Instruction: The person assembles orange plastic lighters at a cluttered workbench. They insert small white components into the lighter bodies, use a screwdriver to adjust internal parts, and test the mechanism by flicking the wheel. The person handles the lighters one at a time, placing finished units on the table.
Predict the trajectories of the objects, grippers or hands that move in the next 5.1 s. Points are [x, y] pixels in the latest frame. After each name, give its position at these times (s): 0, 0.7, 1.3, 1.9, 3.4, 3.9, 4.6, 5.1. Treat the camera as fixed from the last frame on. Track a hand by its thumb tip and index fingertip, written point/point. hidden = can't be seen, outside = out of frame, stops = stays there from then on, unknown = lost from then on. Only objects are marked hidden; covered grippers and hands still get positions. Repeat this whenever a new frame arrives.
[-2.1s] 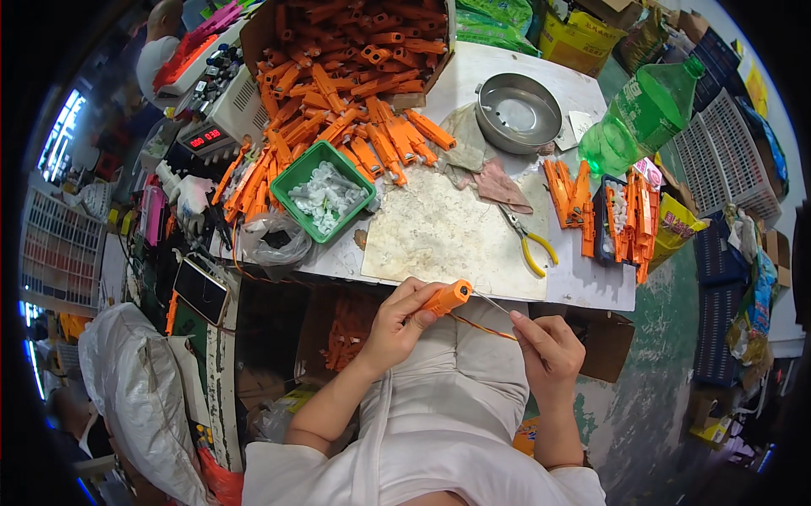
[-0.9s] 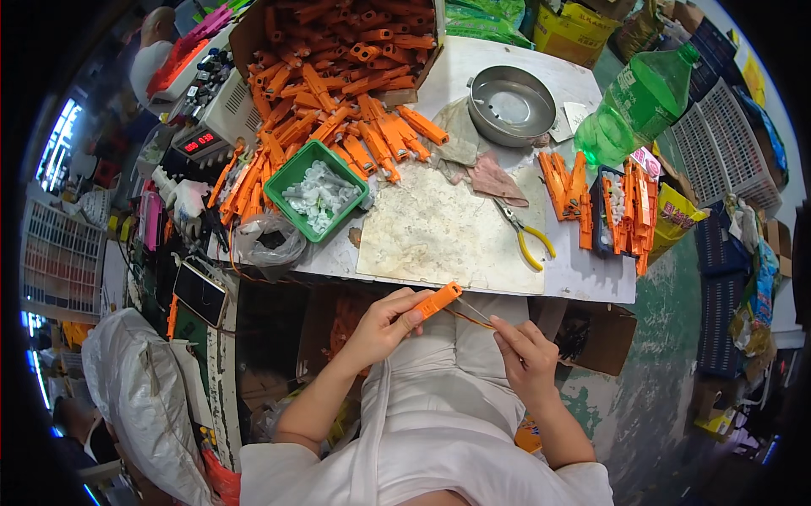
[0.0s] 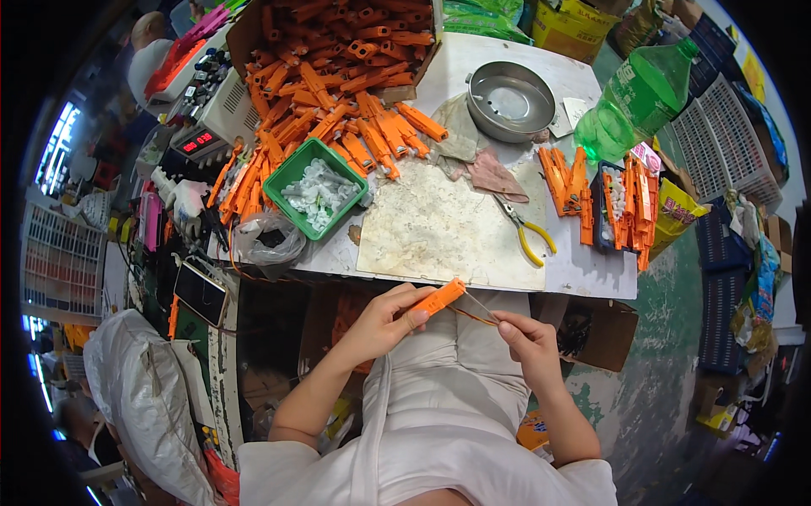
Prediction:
orange lighter body shell: [437, 300] [440, 303] [433, 300] [439, 305] [427, 234] [443, 260] stops
orange lighter cover shell: [436, 297] [439, 299] [432, 296] [437, 301] [428, 228] [444, 253] [466, 189] [466, 189]
small screwdriver with blue cap: [489, 312] [479, 325] [472, 328] [473, 339] [516, 202] stops
left hand: [431, 313]/[439, 290] [446, 321]/[448, 283] [441, 313]/[443, 285] [446, 316]/[447, 293] [427, 239]/[429, 216] [400, 273]/[389, 236] [411, 280]/[409, 252] [411, 275]/[402, 246]
right hand: [498, 329]/[495, 312] [492, 338]/[484, 328] [488, 344]/[482, 327] [488, 349]/[477, 337] [446, 256]/[452, 227] [462, 268]/[460, 244] [420, 293]/[410, 279] [461, 320]/[456, 292]

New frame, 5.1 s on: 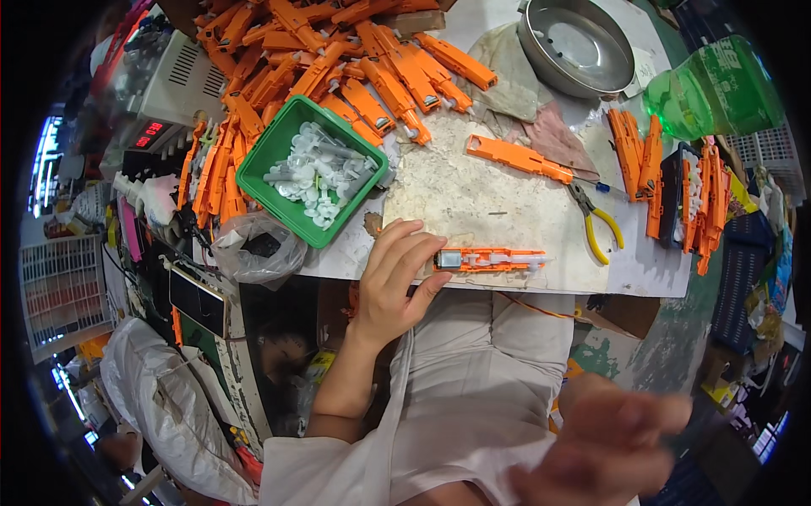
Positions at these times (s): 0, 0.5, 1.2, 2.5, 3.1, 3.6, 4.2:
orange lighter body shell: [492, 259] [472, 263] [475, 264] [487, 268] [487, 268] [487, 268] [474, 267]
gray plastic cylinder: [449, 259] [456, 263] [458, 292] [508, 398] [516, 407] [451, 308] [444, 267]
left hand: [449, 277]/[438, 242] [448, 276]/[450, 251] [458, 300]/[450, 270] [490, 392]/[515, 366] [494, 400]/[523, 368] [454, 312]/[447, 288] [442, 278]/[439, 251]
right hand: [553, 469]/[557, 446] [479, 281]/[487, 249] [478, 303]/[489, 280] [514, 403]/[540, 403] [507, 407]/[526, 409] [515, 340]/[529, 327] [483, 287]/[489, 255]

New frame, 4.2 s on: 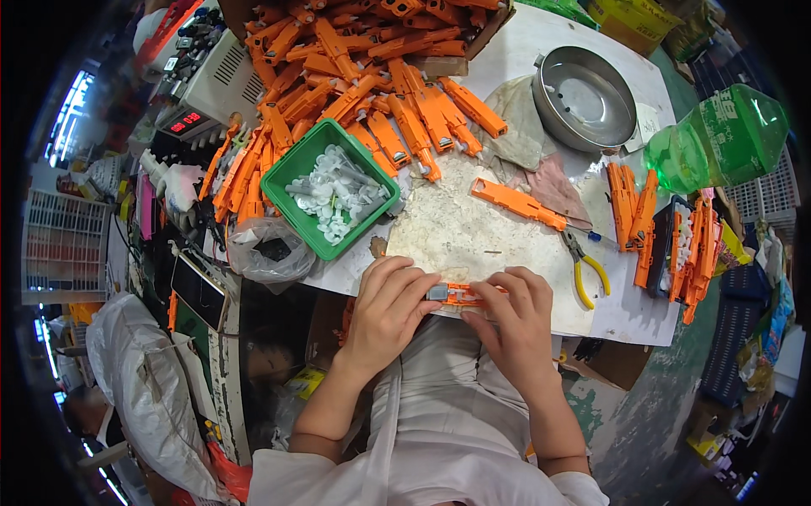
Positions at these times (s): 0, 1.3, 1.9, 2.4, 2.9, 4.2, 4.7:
orange lighter body shell: [465, 296] [472, 292] [484, 301] [479, 296] stops
small white plastic plunger: hidden hidden [472, 307] [507, 380] hidden hidden hidden
left hand: [435, 304]/[435, 278] [451, 297]/[455, 284] [460, 307]/[462, 298] [500, 378]/[502, 371] [674, 278]/[674, 268] [327, 227]/[319, 223] [323, 216]/[322, 215]
right hand: [471, 317]/[480, 287] [471, 306]/[479, 279] [467, 323]/[485, 294] [505, 387]/[514, 372] [655, 374]/[646, 372] unknown

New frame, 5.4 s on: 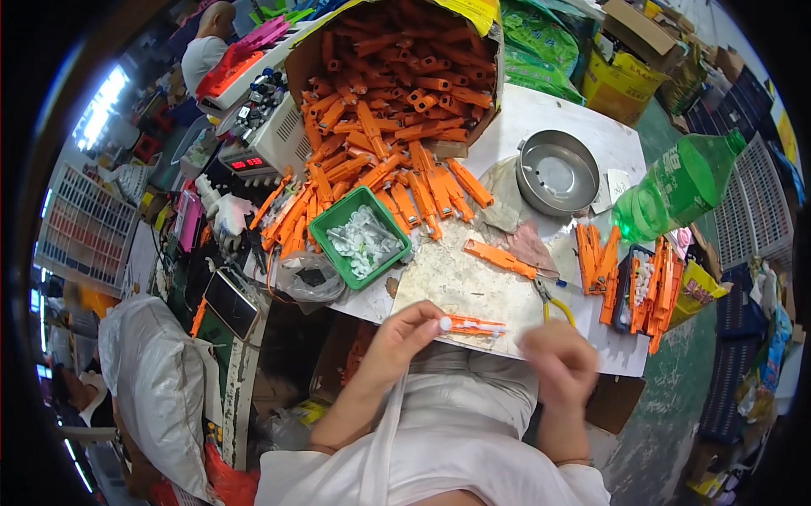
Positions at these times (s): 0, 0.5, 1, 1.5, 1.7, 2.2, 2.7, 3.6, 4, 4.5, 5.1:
orange lighter body shell: [471, 326] [471, 326] [471, 326] [471, 326] [471, 326] [471, 326] [454, 323] [472, 325] [468, 326] [462, 328] [460, 329]
small white plastic plunger: [445, 324] [473, 349] [473, 352] [473, 351] [468, 351] [462, 349] [455, 327] [460, 327] [457, 328] hidden hidden
small metal spring: [480, 295] [480, 295] [480, 295] [480, 295] [480, 295] [480, 295] [480, 295] [484, 293] [473, 305] [460, 320] hidden
left hand: [438, 324]/[444, 325] [461, 344]/[474, 348] [461, 355]/[471, 361] [461, 359]/[469, 363] [460, 360]/[467, 363] [455, 359]/[461, 361] [447, 355]/[443, 331] [448, 354]/[456, 331] [446, 361]/[456, 343] [452, 362]/[460, 340] [444, 356]/[458, 342]
right hand: [546, 375]/[539, 370] [483, 342]/[484, 334] [477, 347]/[475, 344] [492, 348]/[489, 341] [474, 356]/[480, 350] [464, 355]/[469, 343] [470, 328]/[472, 322] [492, 298]/[494, 293] [493, 308]/[487, 297] [466, 318]/[472, 316] [465, 322]/[472, 319]

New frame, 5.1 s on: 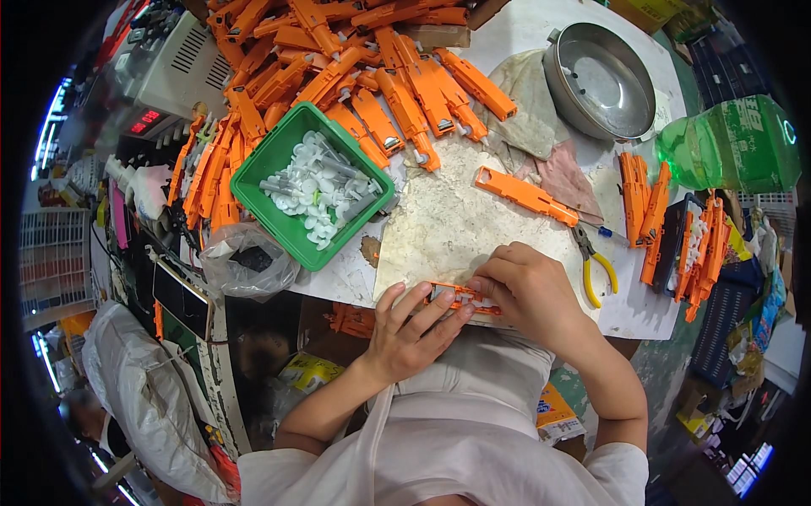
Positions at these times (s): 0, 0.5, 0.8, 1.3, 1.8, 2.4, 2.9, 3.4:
left hand: [449, 325]/[468, 311] [449, 325]/[467, 311] [449, 323]/[468, 308] [443, 319]/[465, 304] [441, 321]/[449, 294] stops
right hand: [478, 288]/[485, 281] [485, 320]/[484, 289] [485, 315]/[486, 290] stops

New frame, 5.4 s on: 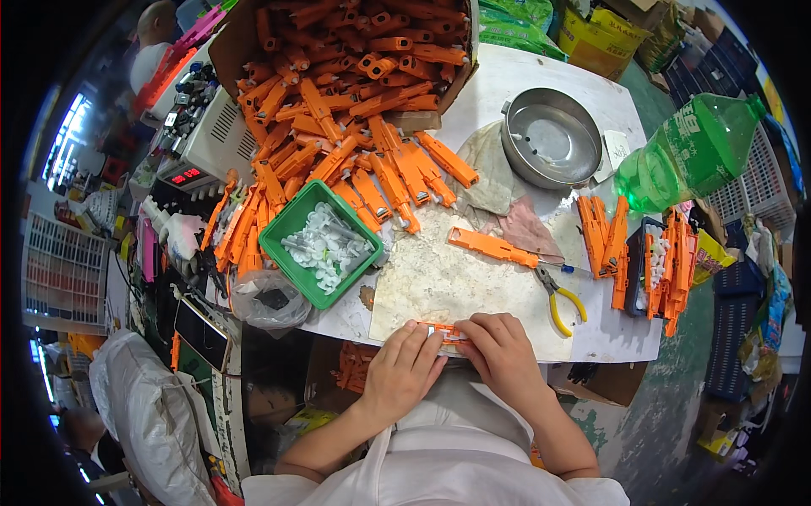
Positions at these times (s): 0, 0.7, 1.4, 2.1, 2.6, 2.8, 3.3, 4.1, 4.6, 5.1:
orange lighter body shell: [452, 334] [462, 335] [468, 334] [466, 338] [454, 339] [454, 339] [454, 341] [458, 342] [455, 339] [492, 348]
orange lighter cover shell: [494, 248] [494, 248] [494, 248] [494, 246] [477, 320] [456, 334] [456, 333] [459, 337] [456, 330] [490, 338]
right hand: [464, 348]/[461, 326] [480, 351]/[484, 325] [499, 350]/[501, 329] [532, 287]/[533, 262] [495, 336]/[494, 305] [478, 354]/[474, 326] [477, 353]/[473, 325] [488, 342]/[503, 335] [474, 341]/[491, 317] [528, 347]/[521, 328]

